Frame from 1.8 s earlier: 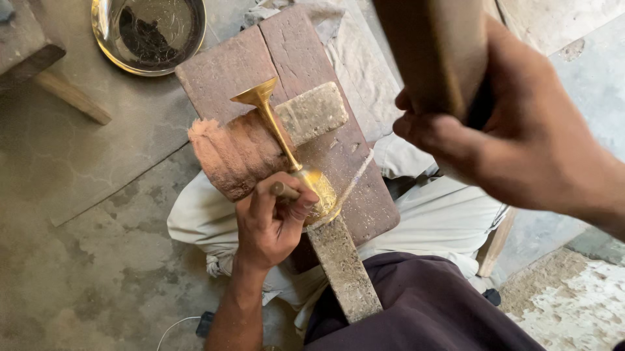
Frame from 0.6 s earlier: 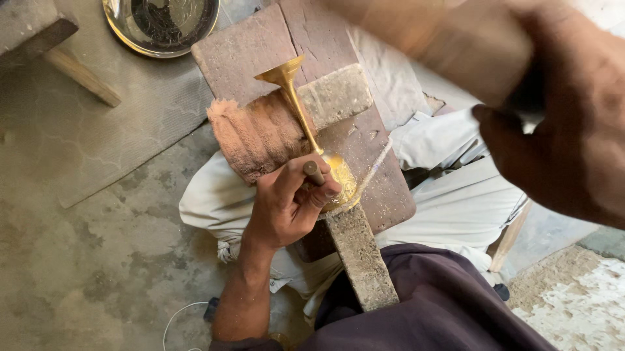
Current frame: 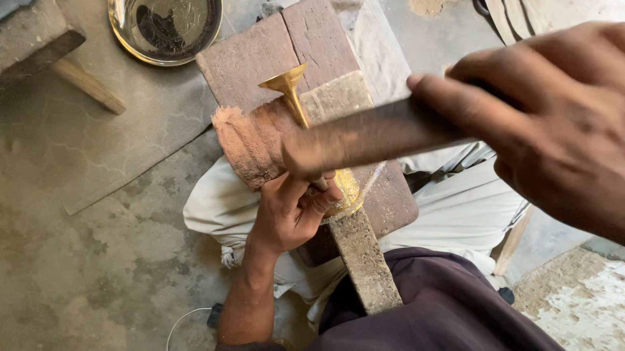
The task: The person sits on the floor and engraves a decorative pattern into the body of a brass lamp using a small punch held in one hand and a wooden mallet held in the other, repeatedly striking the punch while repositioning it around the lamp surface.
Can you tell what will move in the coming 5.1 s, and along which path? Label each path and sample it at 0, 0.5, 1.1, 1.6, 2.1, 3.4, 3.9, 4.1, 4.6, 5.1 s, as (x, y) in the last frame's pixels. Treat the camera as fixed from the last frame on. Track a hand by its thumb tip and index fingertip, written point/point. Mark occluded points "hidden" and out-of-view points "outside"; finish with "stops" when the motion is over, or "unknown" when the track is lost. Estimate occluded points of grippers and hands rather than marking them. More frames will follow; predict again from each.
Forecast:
wooden mallet stick: (400, 130) (399, 124) (445, 87) (285, 147) (386, 102) (401, 72) (411, 110) (426, 87) (475, 33) (385, 104)
small metal punch: (320, 183) (320, 180) (296, 180) (299, 189) (315, 176) (316, 183) (331, 173) (287, 168) (312, 164) (319, 171)
left hand: (340, 196)/(332, 180) (335, 193)/(330, 174) (319, 183)/(308, 183) (318, 188)/(309, 188) (333, 184)/(327, 174) (337, 194)/(323, 181) (350, 187)/(331, 177) (313, 180)/(302, 174) (332, 181)/(321, 162) (338, 182)/(329, 163)
right hand: (505, 129)/(459, 73) (484, 121)/(444, 69) (528, 112)/(504, 41) (406, 102)/(319, 65) (492, 99)/(437, 59) (431, 94)/(423, 26) (498, 94)/(467, 73) (498, 88)/(473, 49) (440, 95)/(442, 66) (450, 80)/(415, 54)

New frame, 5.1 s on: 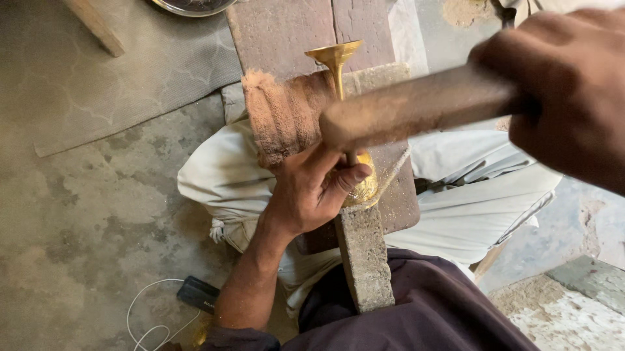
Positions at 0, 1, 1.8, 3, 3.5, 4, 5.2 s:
wooden mallet stick: (435, 102) (452, 87) (548, 36) (519, 205) (524, 207) (602, 116) (272, 90)
small metal punch: (351, 158) (353, 156) (352, 159) (239, 255) (298, 221) (307, 159) (310, 166)
left hand: (369, 174)/(362, 152) (367, 177)/(362, 146) (366, 179)/(362, 150) (258, 252)/(247, 238) (329, 228)/(302, 204) (339, 163)/(315, 149) (341, 169)/(325, 169)
right hand: (511, 90)/(485, 55) (513, 86)/(494, 43) (488, 98)/(492, 68) (497, 204)/(513, 199) (497, 210)/(516, 202) (555, 157)/(586, 130) (455, 39)/(410, 19)

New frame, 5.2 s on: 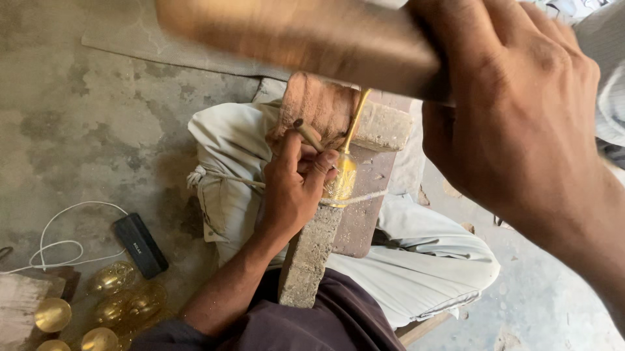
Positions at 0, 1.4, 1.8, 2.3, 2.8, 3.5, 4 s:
wooden mallet stick: (332, 41) (318, 91) (351, 78) (440, 155) (478, 237) (463, 168) (531, 153)
small metal punch: (312, 139) (316, 148) (316, 149) (297, 122) (398, 173) (375, 156) (389, 157)
left hand: (333, 152)/(321, 149) (338, 161)/(324, 161) (339, 162)/(327, 162) (326, 137)/(311, 121) (376, 175)/(393, 168) (369, 175)/(365, 159) (378, 170)/(387, 155)
right hand: (443, 65)/(425, 41) (441, 92)/(416, 84) (459, 83)/(446, 75) (510, 185)/(512, 142) (451, 254)/(470, 247) (499, 182)/(510, 164) (496, 171)/(504, 159)

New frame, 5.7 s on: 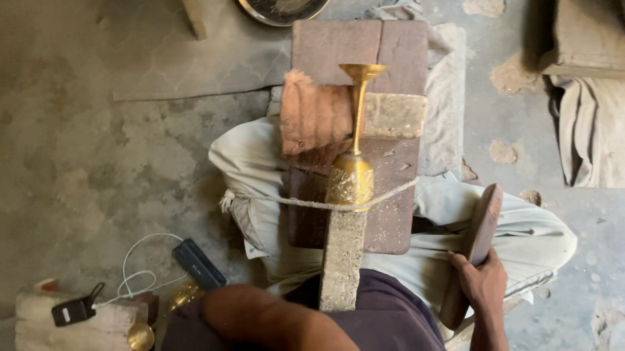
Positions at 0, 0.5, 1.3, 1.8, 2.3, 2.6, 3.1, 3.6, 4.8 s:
wooden mallet stick: (473, 253) (471, 251) (472, 250) (474, 254) (534, 106) (384, 119) (395, 156) (534, 162) (560, 190)
small metal punch: hidden hidden (314, 168) (333, 141) (325, 152) (328, 167) (363, 164) (399, 161) (410, 171)
right hand: (451, 251)/(473, 249) (450, 252)/(471, 249) (451, 252)/(471, 250) (455, 253)/(470, 252) (503, 165)/(549, 133) (463, 100)/(430, 52) (443, 145)/(419, 89) (546, 192)/(566, 161) (503, 203)/(526, 181)

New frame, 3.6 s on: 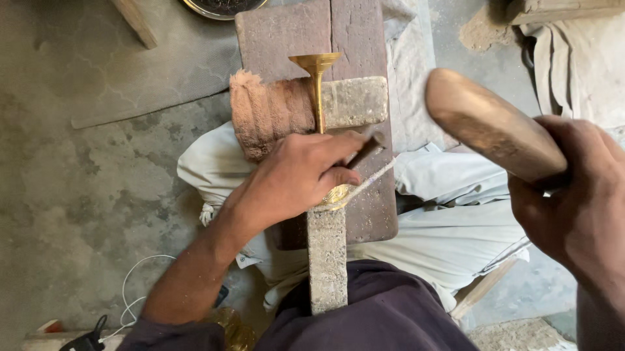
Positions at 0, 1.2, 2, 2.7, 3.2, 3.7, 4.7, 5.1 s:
wooden mallet stick: (503, 132) (534, 155) (506, 183) (521, 191) (521, 183) (517, 145) (279, 224) (313, 220)
small metal punch: (363, 153) (377, 161) (378, 165) (314, 138) (254, 140) (264, 166) hidden hidden
left hand: (361, 179)/(363, 151) (363, 182)/(369, 160) (363, 183)/(382, 159) (321, 170)/(310, 148) (275, 159)/(265, 142) (293, 173)/(276, 164) (325, 186)/(308, 184) (324, 186)/(306, 184)
right hand: (518, 161)/(534, 126) (479, 176)/(499, 151) (469, 184)/(495, 165) (481, 208)/(509, 186) (474, 211)/(504, 188) (474, 193)/(503, 167) (359, 169)/(324, 128) (381, 186)/(340, 140)

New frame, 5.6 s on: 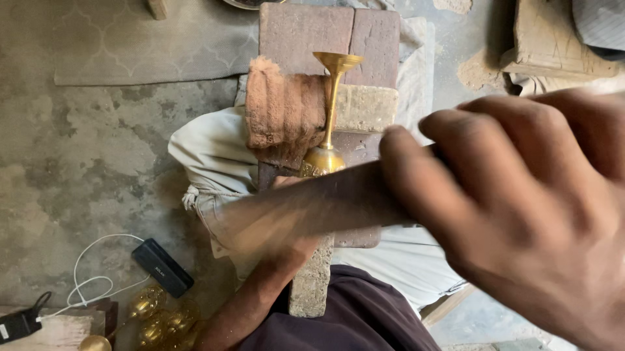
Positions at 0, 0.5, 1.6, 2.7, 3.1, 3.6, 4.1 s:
wooden mallet stick: (337, 203) (335, 240) (391, 103) (385, 123) (382, 134) (377, 134) (369, 186)
small metal punch: hidden (302, 195) (326, 151) hidden hidden hidden hidden
left hand: (322, 189)/(306, 183) (317, 190)/(303, 183) (336, 169)/(324, 150) (328, 168)/(316, 153) (326, 171)/(314, 157) (327, 181)/(316, 172) (325, 184)/(315, 171)
right hand: (418, 160)/(397, 117) (443, 171)/(420, 128) (478, 100)/(454, 42) (483, 138)/(445, 77) (480, 146)/(448, 86) (493, 173)/(463, 112) (471, 198)/(466, 128)

